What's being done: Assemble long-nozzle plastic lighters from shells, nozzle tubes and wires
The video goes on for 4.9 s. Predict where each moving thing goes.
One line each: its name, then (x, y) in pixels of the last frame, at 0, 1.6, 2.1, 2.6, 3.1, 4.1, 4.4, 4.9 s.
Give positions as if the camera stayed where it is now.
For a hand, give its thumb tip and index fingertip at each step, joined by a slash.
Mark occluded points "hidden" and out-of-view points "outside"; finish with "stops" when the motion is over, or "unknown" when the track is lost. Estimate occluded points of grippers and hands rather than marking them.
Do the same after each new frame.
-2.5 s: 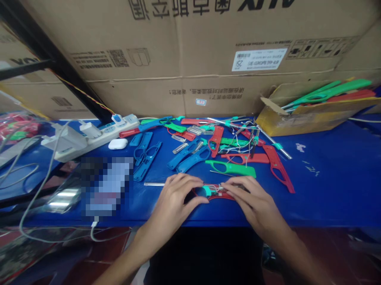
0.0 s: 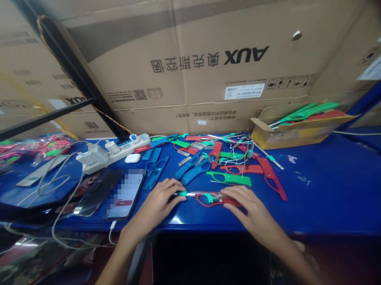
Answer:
red lighter cover shell: (272, 178) (260, 226) (210, 218) (222, 211) (222, 199) stops
left hand: (186, 197)/(187, 195) (199, 221)/(208, 193) (229, 251)/(221, 217) (209, 233)/(205, 195) (201, 201)/(202, 194) (195, 193)/(198, 191) (195, 193)/(198, 191) (197, 193)/(201, 190)
right hand: (226, 203)/(219, 193) (282, 205)/(283, 229) (219, 238)/(228, 186) (235, 222)/(230, 201) (233, 201)/(227, 190) (228, 204)/(222, 190) (228, 205)/(223, 193) (231, 204)/(225, 195)

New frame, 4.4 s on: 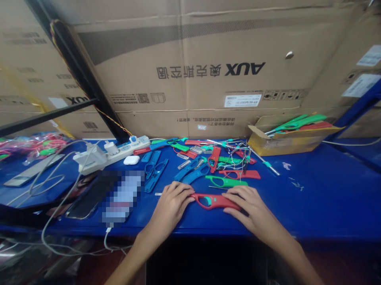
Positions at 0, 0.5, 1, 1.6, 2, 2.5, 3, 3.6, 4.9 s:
red lighter body with metal nozzle: (215, 203) (214, 204) (214, 204) (214, 205) (214, 206) (217, 202) (217, 199) (218, 196) (211, 207)
red lighter cover shell: (218, 201) (218, 202) (218, 202) (218, 203) (218, 204) (221, 200) (218, 196) (222, 192) (216, 206)
left hand: (194, 196)/(197, 195) (196, 197)/(200, 194) (195, 196)/(199, 195) (195, 197)/(198, 195) (194, 197)/(197, 195) (201, 200)/(207, 190) (196, 194)/(209, 190) (204, 193)/(209, 186) (209, 209)/(211, 193)
right hand: (226, 209)/(221, 197) (229, 208)/(224, 199) (229, 209)/(224, 199) (227, 210)/(223, 201) (226, 208)/(223, 201) (231, 200)/(221, 193) (224, 196)/(217, 190) (238, 196)/(230, 189) (211, 211)/(209, 208)

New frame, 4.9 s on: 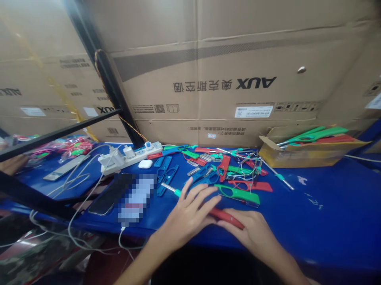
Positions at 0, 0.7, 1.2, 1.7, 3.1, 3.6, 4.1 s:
red lighter body with metal nozzle: (220, 215) (226, 221) (231, 226) (232, 224) (256, 246) (247, 255) (248, 250)
red lighter cover shell: (225, 216) (230, 218) (235, 225) (236, 223) (265, 247) (251, 261) (252, 257)
left hand: (218, 217)/(220, 202) (181, 203)/(192, 198) (203, 216)/(213, 209) (207, 213)/(217, 206) (228, 247)/(224, 239) (211, 255)/(213, 259) (214, 240)/(214, 242)
right hand: (220, 221)/(218, 217) (227, 221)/(225, 221) (229, 221)/(228, 233) (230, 219)/(235, 235) unknown

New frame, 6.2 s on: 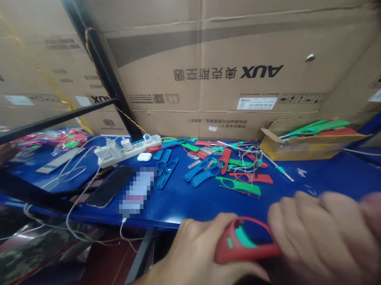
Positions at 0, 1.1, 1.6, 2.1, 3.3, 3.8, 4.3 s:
red lighter body with metal nozzle: (253, 244) (245, 234) (223, 209) (223, 211) (217, 207) stops
red lighter cover shell: (262, 251) (254, 239) (229, 210) (228, 211) (223, 207) stops
left hand: (263, 271)/(244, 229) (227, 226)/(239, 223) (215, 202)/(219, 199) (224, 219)/(226, 199) (221, 214)/(217, 205) (222, 216)/(223, 204) (221, 211)/(219, 205)
right hand: (324, 224)/(289, 239) (225, 203)/(221, 215) (300, 185)/(298, 183) unknown

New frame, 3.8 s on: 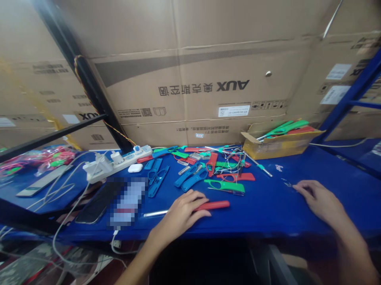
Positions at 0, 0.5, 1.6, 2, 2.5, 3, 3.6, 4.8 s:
small dark screwdriver: (227, 192) (227, 192) (227, 192) (227, 192) (227, 192) (227, 192) (243, 190) (247, 198)
right hand: (295, 185)/(296, 188) (302, 180)/(302, 176) (225, 199)/(222, 204) (225, 199)/(223, 203) (225, 198)/(223, 202) (228, 195)/(224, 190) (236, 187)/(236, 186) (240, 199)/(243, 182)

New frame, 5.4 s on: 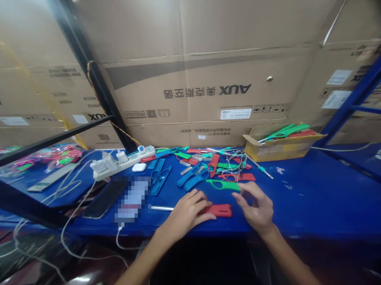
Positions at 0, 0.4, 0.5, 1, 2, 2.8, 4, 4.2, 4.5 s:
right hand: (237, 196)/(239, 184) (240, 193)/(241, 179) (243, 192)/(240, 178) (243, 191)/(240, 177) (238, 194)/(238, 182) (239, 195)/(240, 184) (239, 192)/(239, 181) (244, 193)/(239, 179) (239, 195)/(238, 185)

